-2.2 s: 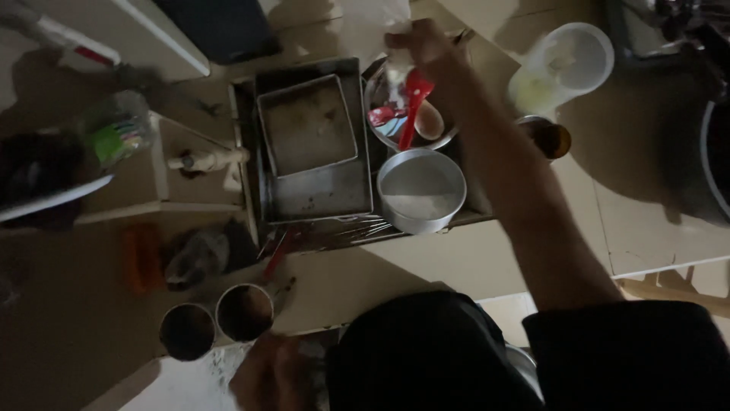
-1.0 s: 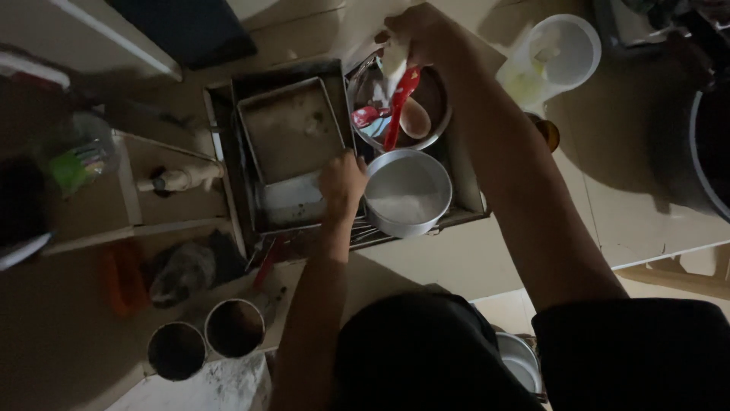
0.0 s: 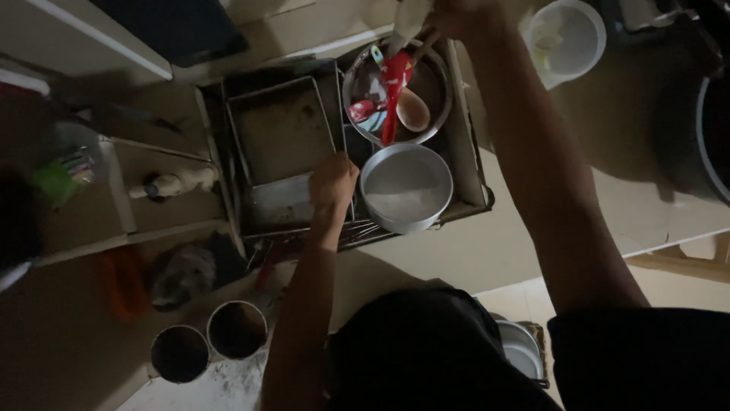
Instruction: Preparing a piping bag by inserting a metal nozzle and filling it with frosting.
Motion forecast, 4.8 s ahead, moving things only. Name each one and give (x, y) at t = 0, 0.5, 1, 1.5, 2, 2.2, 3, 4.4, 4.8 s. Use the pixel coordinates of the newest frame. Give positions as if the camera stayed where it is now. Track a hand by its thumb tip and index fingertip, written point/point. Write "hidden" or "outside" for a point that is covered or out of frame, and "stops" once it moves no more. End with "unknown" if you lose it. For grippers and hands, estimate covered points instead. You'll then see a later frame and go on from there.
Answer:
clear plastic piping bag: (408, 16) (380, 87) (364, 130) (343, 142) (377, 204) (377, 204) (377, 204) (377, 204) (401, 171)
frosting-smeared plastic piping bag: hidden hidden hidden (396, 102) (396, 99) (411, 89) stops
white plastic faucet handle: (141, 192) (141, 192) (141, 192) (141, 192) (141, 192) (141, 192) (141, 192) hidden (186, 190)
left hand: (352, 164)/(345, 167) (385, 170)/(374, 159) (397, 174)/(374, 156) (375, 175)/(370, 167) (226, 187)/(210, 176) (195, 184)/(187, 170) (224, 222)/(231, 204) (243, 168)/(161, 164) (208, 168)/(202, 186)
right hand: (421, 12)/(417, 7) (418, 71)/(397, 77) (384, 145)/(374, 125) (406, 146)/(393, 126) (404, 148)/(402, 130) (326, 168)/(319, 154) (206, 172)/(202, 167) (424, 150)/(468, 119) (409, 166)/(422, 117)

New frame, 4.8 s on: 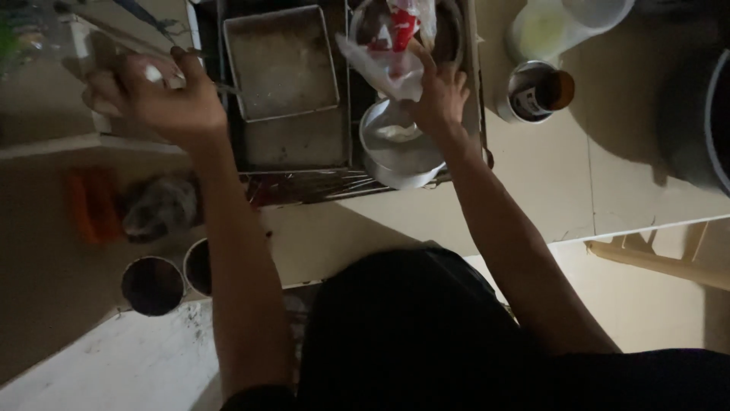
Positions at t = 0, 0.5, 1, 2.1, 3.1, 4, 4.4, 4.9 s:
clear plastic piping bag: (394, 73) (402, 30) (405, 30) (456, 46) (393, 33) (399, 42) (438, 44) (558, 56)
white plastic faucet handle: (153, 75) (165, 89) (116, 82) stops
left hand: (181, 55)/(172, 71) (188, 70)/(174, 82) (410, 43)/(408, 32) (423, 17)/(425, 26) (401, 30)/(411, 71) (379, 31)/(391, 60) (418, 73)/(411, 57) (393, 136)/(393, 113)
right hand: (402, 107)/(421, 53) (417, 43)/(407, 44) (396, 113)/(386, 65) (410, 71)/(405, 65) (387, 82)/(400, 65) (406, 59)/(398, 68) (464, 40)/(436, 29) (475, 55)/(472, 85)

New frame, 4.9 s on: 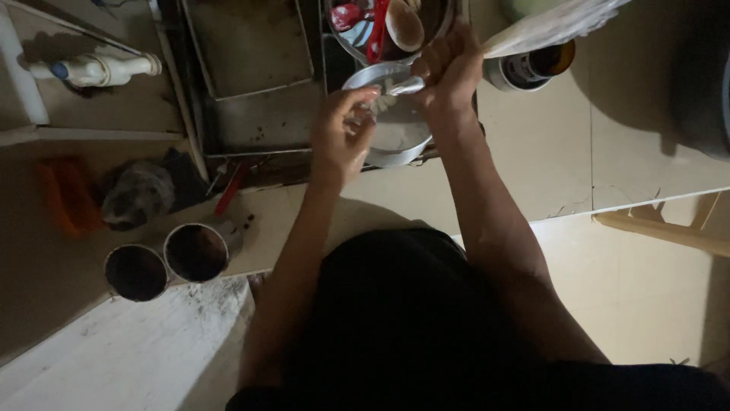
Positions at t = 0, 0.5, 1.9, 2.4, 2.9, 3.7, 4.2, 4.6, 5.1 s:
clear plastic piping bag: (530, 34) (511, 73) (454, 59) (362, 74) (364, 89) (404, 85) (418, 103) (410, 106) (415, 95)
left hand: (372, 117)/(372, 91) (390, 99)/(396, 80) (375, 80)/(375, 97) (372, 96)/(370, 83) (308, 64)/(310, 64) (428, 137)/(434, 114) (475, 167)/(470, 160) (466, 157)/(463, 152) (360, 121)/(366, 102)
right hand: (464, 21)/(460, 56) (480, 25)/(430, 29) (401, 95)/(408, 68) (378, 126)/(399, 76) (430, 83)/(446, 72) (391, 123)/(380, 108) (394, 113)/(380, 98) (418, 136)/(405, 125) (428, 143)/(415, 131)

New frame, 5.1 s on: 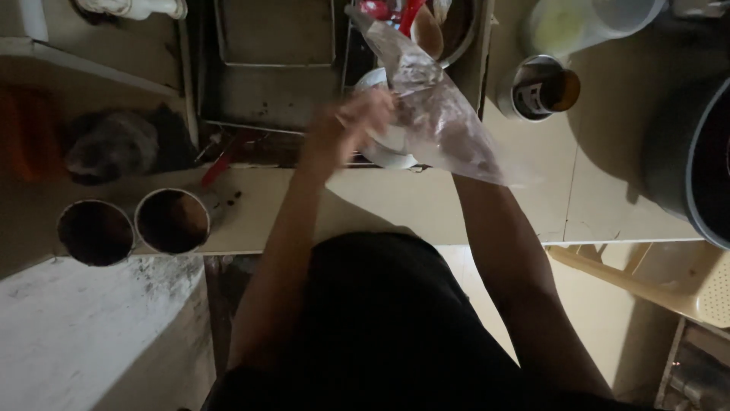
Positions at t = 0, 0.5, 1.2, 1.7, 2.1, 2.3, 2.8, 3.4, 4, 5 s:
clear plastic piping bag: (433, 105) (410, 112) (401, 120) (401, 124) (395, 123) (391, 120) (377, 113) (296, 72) (310, 41) (312, 57)
left hand: (383, 118)/(389, 101) (332, 32)/(348, 17) (320, 36)/(343, 16) (347, 48)/(362, 32) (340, 34)/(349, 17) (336, 30)/(344, 15) (312, 11)/outside (205, 24)/(214, 9) (201, 44)/(183, 18) (194, 64)/(195, 37)
right hand: (438, 153)/(427, 140) (449, 157)/(437, 144) (450, 153)/(438, 141) (446, 148)/(434, 138) (442, 147)/(430, 139) (442, 148)/(431, 140) (397, 125)/(386, 117) (435, 134)/(426, 123) (430, 116)/(412, 99) (397, 105)/(392, 94)

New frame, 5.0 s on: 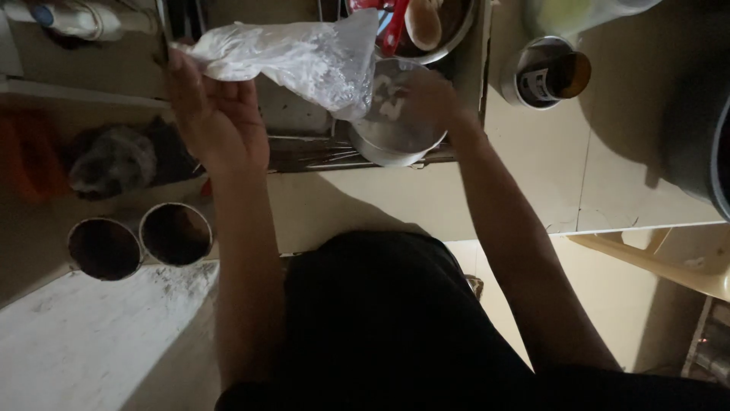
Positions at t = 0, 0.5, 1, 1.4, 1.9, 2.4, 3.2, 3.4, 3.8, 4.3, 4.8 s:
clear plastic piping bag: (299, 59) (312, 52) (316, 66) (336, 92) (486, 113) (566, 138) (580, 166) stops
frosting-smeared plastic piping bag: outside outside outside outside outside outside outside outside (322, 30) (319, 42) (308, 49)
left hand: (179, 75)/(178, 45) (256, 57)/(240, 14) (243, 42)/(243, 32) (217, 83)/(244, 92) (221, 19)/outside outside outside (368, 1)/outside (361, 37)/(368, 36) (368, 54)/(383, 61) (390, 75)/(395, 58)
right hand: (395, 97)/(390, 86) (407, 102)/(397, 49) (343, 85)/(337, 51) (382, 97)/(371, 71) (512, 139)/(520, 118) (564, 163)/(622, 121) (523, 95)/(544, 59) (460, 70)/(457, 43) (405, 75)/(400, 63) (396, 84)/(401, 71) (402, 102)/(402, 70)

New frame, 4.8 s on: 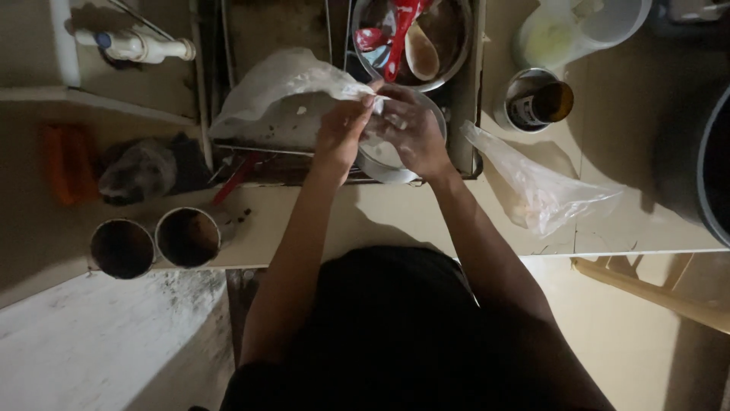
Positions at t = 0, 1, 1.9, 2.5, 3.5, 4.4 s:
frosting-smeared plastic piping bag: (291, 80) (347, 37) (288, 81) (307, 83) (288, 118) (275, 97)
left hand: (368, 103)/(376, 90) (305, 95)/(287, 73) (187, 82)/(197, 77) (304, 118)/(291, 105) (312, 131)/(316, 127) (292, 148)/(296, 138)
right hand: (378, 126)/(378, 99) (416, 76)/(410, 53) (414, 74)/(416, 25) (349, 97)/(350, 29) (306, 130)/(296, 94) (325, 121)/(316, 99)

